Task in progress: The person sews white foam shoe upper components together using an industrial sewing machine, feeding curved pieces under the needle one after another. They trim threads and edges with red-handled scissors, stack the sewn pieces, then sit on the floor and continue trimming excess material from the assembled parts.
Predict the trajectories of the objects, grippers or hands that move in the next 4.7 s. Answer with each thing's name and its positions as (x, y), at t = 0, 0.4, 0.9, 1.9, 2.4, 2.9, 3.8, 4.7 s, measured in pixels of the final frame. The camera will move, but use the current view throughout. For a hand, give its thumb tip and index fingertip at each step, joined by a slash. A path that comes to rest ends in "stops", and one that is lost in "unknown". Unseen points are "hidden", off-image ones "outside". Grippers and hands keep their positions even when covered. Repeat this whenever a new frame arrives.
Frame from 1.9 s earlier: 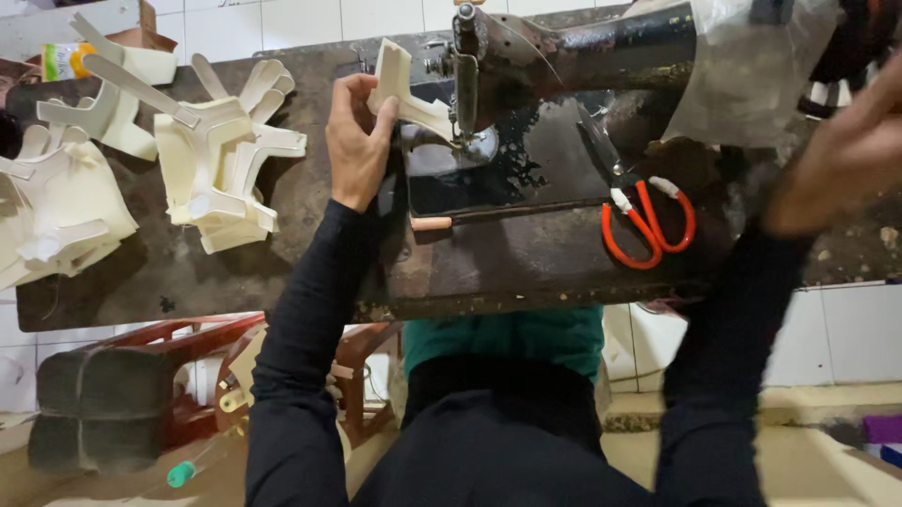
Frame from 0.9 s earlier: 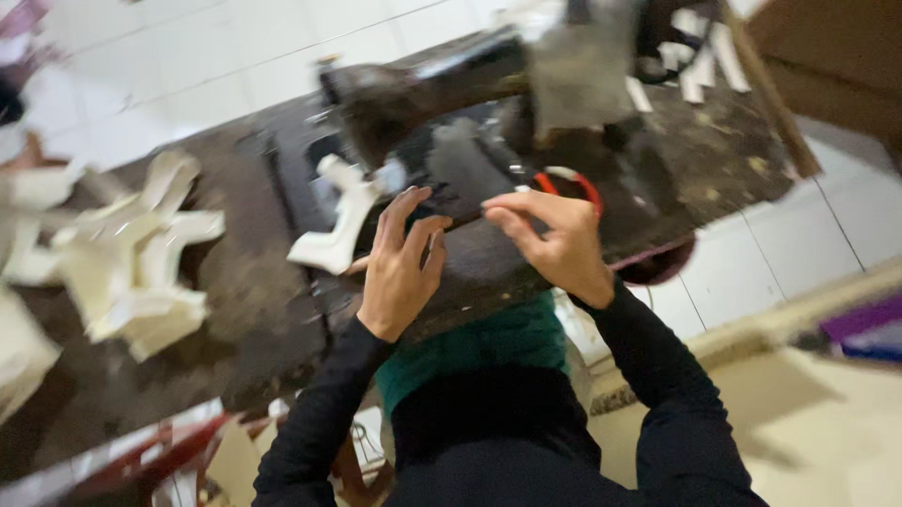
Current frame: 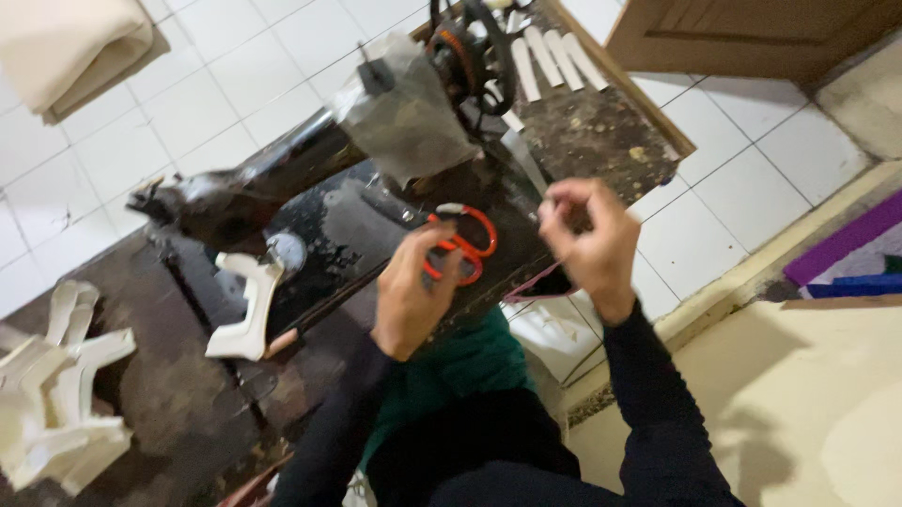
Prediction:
white curved shoe upper piece: (254, 307) (254, 307) (254, 307) (219, 289) (216, 289) (209, 286) (207, 278) (289, 306)
white rounded strap strip: (528, 166) (426, 282) (378, 339) (367, 307) stops
black sewing machine handwheel: (474, 51) (474, 51) (474, 51) (474, 51) (474, 51) (448, 72) (388, 123) (388, 123)
left hand: (457, 253)/(445, 233) (415, 277)/(410, 265) (359, 321)/(359, 320) (255, 317)/(244, 305) (255, 320)/(242, 291) (267, 332)/(245, 279) (242, 311)/(238, 295) (254, 297)/(239, 291)
right hand: (548, 210)/(556, 193) (431, 277)/(429, 255) (357, 327)/(351, 311) (271, 271)/(275, 260) (268, 275)/(282, 267) unknown

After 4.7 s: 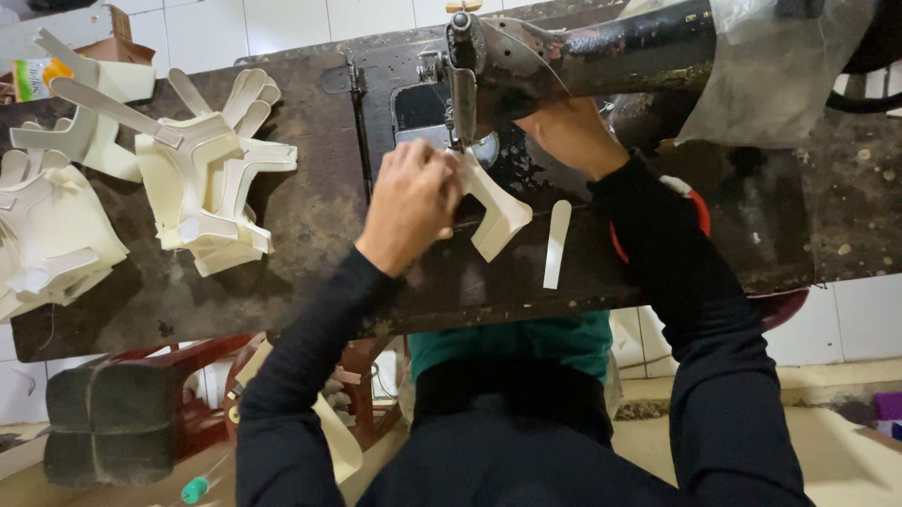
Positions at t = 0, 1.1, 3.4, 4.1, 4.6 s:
white curved shoe upper piece: (490, 200) (481, 160) (492, 194) (494, 195) (472, 249)
black sewing machine handwheel: (871, 56) (871, 56) (871, 56) (871, 56) (896, 55)
left hand: (458, 171)/(449, 159) (469, 203)/(443, 141) (447, 164)/(422, 160) (442, 183)/(425, 189) (417, 236)/(402, 250)
right hand: (506, 116)/(505, 92) (502, 121)/(497, 93) (808, 60)/(851, 10) (676, 115)/(656, 108) unknown

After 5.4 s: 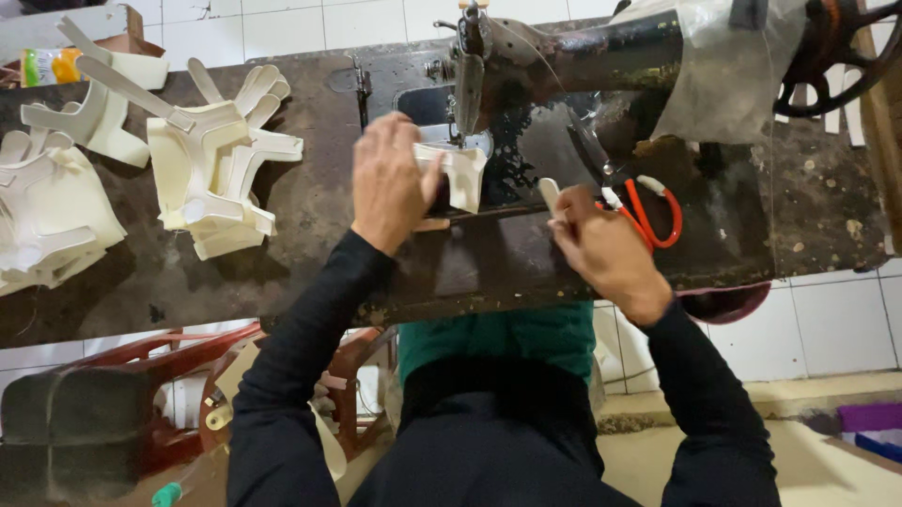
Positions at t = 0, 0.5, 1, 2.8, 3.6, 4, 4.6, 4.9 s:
white curved shoe upper piece: (451, 166) (421, 164) (430, 169) (403, 118) (411, 96) stops
white rounded strap strip: (552, 199) outside (812, 56) (498, 129) (496, 143) (480, 140) stops
black sewing machine handwheel: (839, 56) (816, 48) (827, 26) (815, 60) (807, 58) stops
left hand: (439, 154)/(408, 135) (384, 125)/(367, 131) (403, 139)/(381, 130) (454, 176)/(463, 144) (441, 168)/(442, 153) stops
right hand: (555, 220)/(569, 200) outside (817, 64)/(793, 60) (813, 30)/(816, 43) (488, 45)/(470, 14) (499, 153)/(495, 141) (505, 148)/(492, 131) (506, 147)/(501, 135)

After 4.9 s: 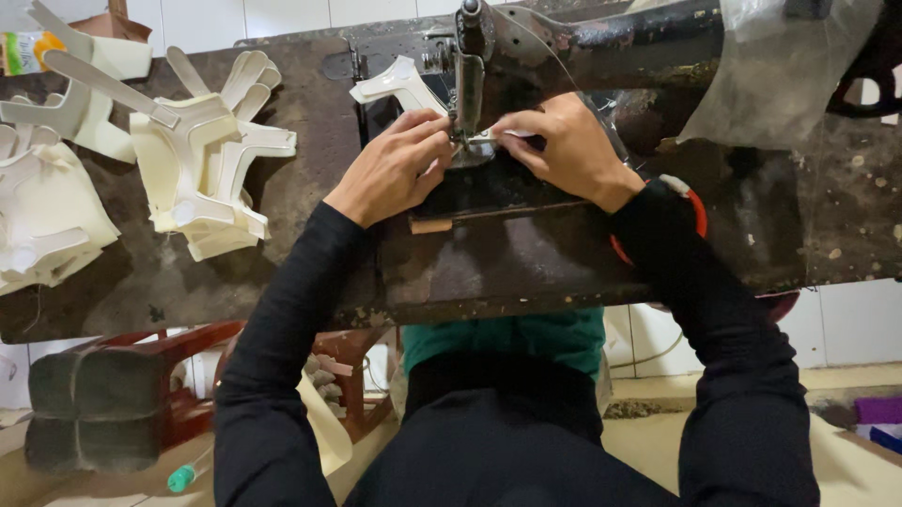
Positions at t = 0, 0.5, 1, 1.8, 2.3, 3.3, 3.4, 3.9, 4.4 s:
white curved shoe upper piece: (409, 90) (477, 165) (480, 161) (483, 156) (509, 181) (514, 175) (513, 172) (443, 113) (441, 105)
white rounded strap strip: (486, 138) (436, 241) (428, 235) (437, 232) (495, 133) (494, 132) (493, 132) (468, 188) (470, 179)
left hand: (442, 165)/(441, 155) (455, 180)/(457, 161) (450, 174)/(457, 152) (456, 158)/(450, 150) (453, 152)/(447, 133) (444, 147)/(443, 140) (446, 149)/(445, 134) (464, 168)/(451, 123) (465, 181)/(451, 119)
right hand: (512, 143)/(507, 130) (510, 74)/(517, 19) (520, 104)/(503, 86) (517, 107)/(516, 102) (506, 91)/(512, 46) (511, 99)/(511, 82) (514, 97)/(515, 86) (508, 141)/(503, 130) (504, 172)/(486, 153)

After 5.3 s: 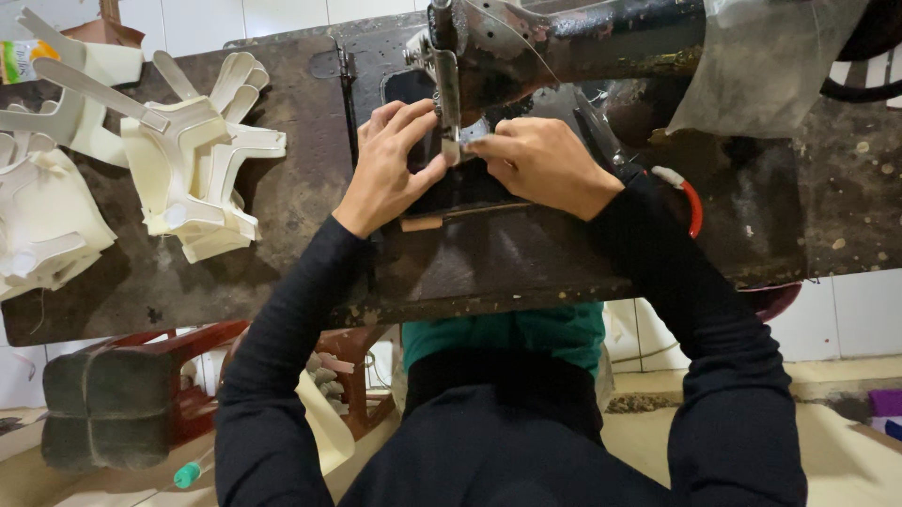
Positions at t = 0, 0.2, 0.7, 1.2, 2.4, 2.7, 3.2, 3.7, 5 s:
white curved shoe upper piece: (420, 51) (416, 47) (422, 34) (398, 57) (349, 222) (379, 242) (397, 241) (409, 220) (423, 164)
left hand: (444, 160)/(436, 115) (447, 153)/(442, 111) (445, 146)/(445, 115) (443, 145)/(441, 120) (470, 193)/(439, 155) (442, 215)/(442, 178) (457, 205)/(454, 180) (459, 188)/(455, 160) (448, 159)/(432, 134)
right hand: (488, 160)/(473, 144) (497, 114)/(514, 124) (501, 108)/(498, 116) (499, 102)/(488, 113) (500, 108)/(499, 125) (496, 111)/(498, 114) (488, 165)/(468, 149) stops

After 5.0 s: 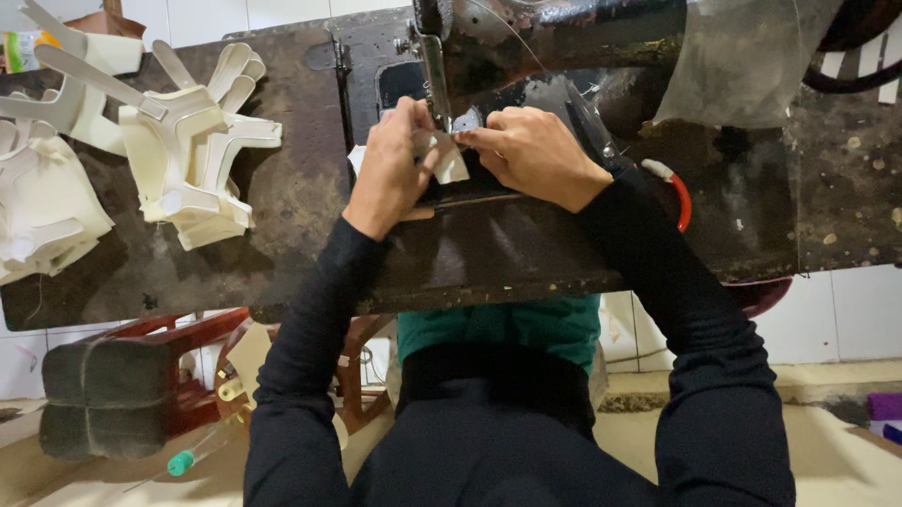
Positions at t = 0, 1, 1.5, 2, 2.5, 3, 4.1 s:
white curved shoe upper piece: (416, 155) (375, 108) (373, 90) (387, 85) stops
white curved shoe upper piece: (73, 107) (73, 107) (73, 107) (73, 107) (43, 114) outside (484, 232)
black sewing machine handwheel: (857, 39) (857, 39) (862, 29) (869, 14) stops
left hand: (440, 149)/(423, 124) (438, 151)/(417, 126) (436, 135)/(414, 120) (413, 162)/(397, 144) outside outside (433, 256)/(428, 227)

